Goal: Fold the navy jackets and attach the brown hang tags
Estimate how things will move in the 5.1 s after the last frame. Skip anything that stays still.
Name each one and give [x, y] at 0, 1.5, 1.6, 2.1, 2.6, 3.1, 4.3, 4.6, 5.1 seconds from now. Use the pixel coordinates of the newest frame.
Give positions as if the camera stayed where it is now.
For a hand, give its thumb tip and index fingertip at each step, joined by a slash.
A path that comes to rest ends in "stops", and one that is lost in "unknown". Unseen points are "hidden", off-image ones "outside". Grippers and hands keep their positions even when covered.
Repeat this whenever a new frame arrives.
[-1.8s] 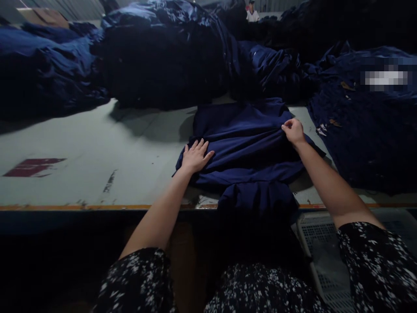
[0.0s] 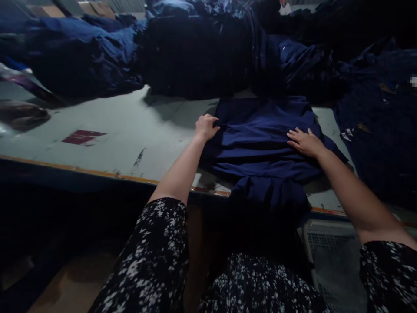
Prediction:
navy hooded jacket: [262, 146] [271, 159] [267, 150] [266, 143] [266, 133] [265, 137] [265, 137] [268, 138] [264, 138]
left hand: [222, 126]/[223, 122] [246, 184]/[251, 182] [238, 154]/[240, 158] [241, 149]/[244, 152] [243, 141]/[237, 144] [243, 127]/[242, 131] [239, 129]/[239, 126] [234, 135]/[240, 131] [249, 134]/[245, 134]
right hand: [288, 142]/[283, 136] [304, 190]/[300, 190] [312, 148]/[309, 160] [272, 199]/[262, 180] [293, 117]/[292, 130] [285, 131]/[282, 131] [303, 128]/[299, 123] [304, 136]/[301, 132] [286, 134]/[286, 133]

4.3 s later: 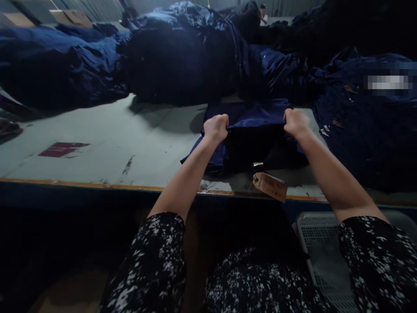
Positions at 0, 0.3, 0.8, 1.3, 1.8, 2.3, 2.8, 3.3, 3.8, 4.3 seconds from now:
left hand: [228, 131]/[228, 128] [223, 136]/[228, 133] [237, 135]/[234, 135] [233, 120]/[227, 129] [244, 133]/[249, 132] [252, 141]/[253, 133] [251, 157]/[252, 160] [247, 168]/[253, 166] [251, 167]/[254, 166] [253, 165]/[254, 164]
right hand: [285, 127]/[282, 122] [287, 134]/[284, 130] [271, 133]/[272, 132] [274, 115]/[273, 117] [271, 124]/[270, 125] [262, 148]/[262, 139] [259, 152]/[256, 152] [262, 162]/[258, 163] [258, 165]/[258, 161] [258, 166]/[257, 159]

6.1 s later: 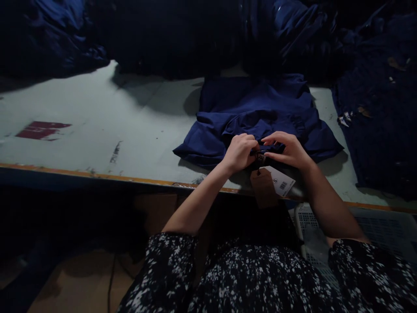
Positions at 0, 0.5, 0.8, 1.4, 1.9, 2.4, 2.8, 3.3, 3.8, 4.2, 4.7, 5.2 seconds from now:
navy hooded jacket: [257, 120] [258, 119] [258, 119] [259, 121] [258, 125] [257, 129] [256, 127] [256, 124] [253, 130] [253, 139] [255, 143] [255, 131]
brown hang tag with white label: [265, 187] [263, 188] [262, 190] [258, 197] [258, 198] [268, 207] [258, 201] stops
left hand: [258, 154]/[258, 154] [257, 150]/[259, 150] [255, 149]/[259, 149] [247, 161]/[254, 166] [251, 185]/[246, 183] [263, 190]/[259, 189] [235, 166]/[237, 161] [256, 130]/[258, 117] [255, 125]/[256, 113] [257, 127]/[255, 114] [258, 129]/[256, 114] [241, 101]/[233, 79]
right hand: [262, 155]/[262, 145] [267, 152]/[265, 149] [271, 150]/[265, 149] [267, 163]/[267, 165] [273, 180]/[271, 178] [281, 201]/[276, 199] [286, 170]/[279, 160] [266, 132]/[262, 120] [271, 100]/[268, 97] [256, 88]/[255, 81] [256, 84]/[266, 79] [259, 78]/[263, 78]

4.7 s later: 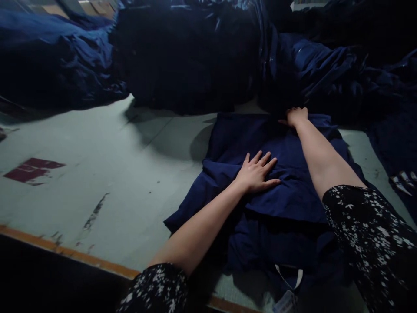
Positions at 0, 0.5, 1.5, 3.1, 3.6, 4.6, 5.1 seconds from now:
navy hooded jacket: [274, 191] [278, 187] [294, 234] [280, 192] [284, 198] [292, 212] outside
left hand: [281, 182]/[277, 159] [261, 148]/[253, 125] [182, 241]/[197, 233] [216, 149]/[203, 145] [239, 189]/[232, 166] [220, 221]/[234, 211] [195, 183]/[210, 168]
right hand: [274, 120]/[285, 115] [286, 125]/[289, 123] outside/[376, 248] [354, 162]/[360, 164] [333, 210]/[329, 185] [345, 236]/[332, 221] outside

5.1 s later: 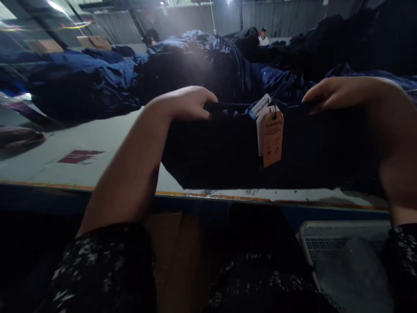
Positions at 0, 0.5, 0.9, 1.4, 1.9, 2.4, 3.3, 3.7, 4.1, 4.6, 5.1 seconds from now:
navy hooded jacket: [264, 148] [258, 170] [258, 173] [257, 173] [256, 171] [257, 172] [259, 175] [256, 171] [256, 171] [258, 172] [237, 152]
brown hang tag with white label: [272, 136] [272, 136] [255, 153] [250, 150] [255, 144] [263, 136] [256, 153] stops
left hand: [208, 118]/[213, 118] [225, 148]/[231, 145] [243, 141]/[243, 147] [244, 143]/[246, 143] [246, 142]/[248, 142] [254, 142]/[254, 142] [252, 147]/[251, 144] [238, 139]/[241, 138] [213, 149]/[210, 149] [219, 149]/[217, 148] [199, 145]/[196, 154]
right hand: [308, 114]/[300, 117] [272, 141]/[266, 140] [254, 147]/[254, 147] [247, 164]/[250, 152] [261, 152]/[257, 147] [267, 138]/[264, 126] [258, 149]/[257, 144] [268, 141]/[264, 136] [295, 148]/[303, 149] [301, 153]/[303, 148] [280, 131]/[280, 127]

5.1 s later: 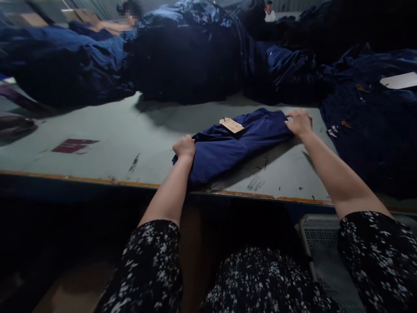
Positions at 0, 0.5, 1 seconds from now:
navy hooded jacket: [238, 143] [263, 150] [275, 154]
left hand: [197, 136]/[194, 145] [247, 173]/[242, 181] [244, 136]/[245, 131]
right hand: [286, 122]/[286, 118] [290, 131]/[288, 128] [272, 142]/[279, 132]

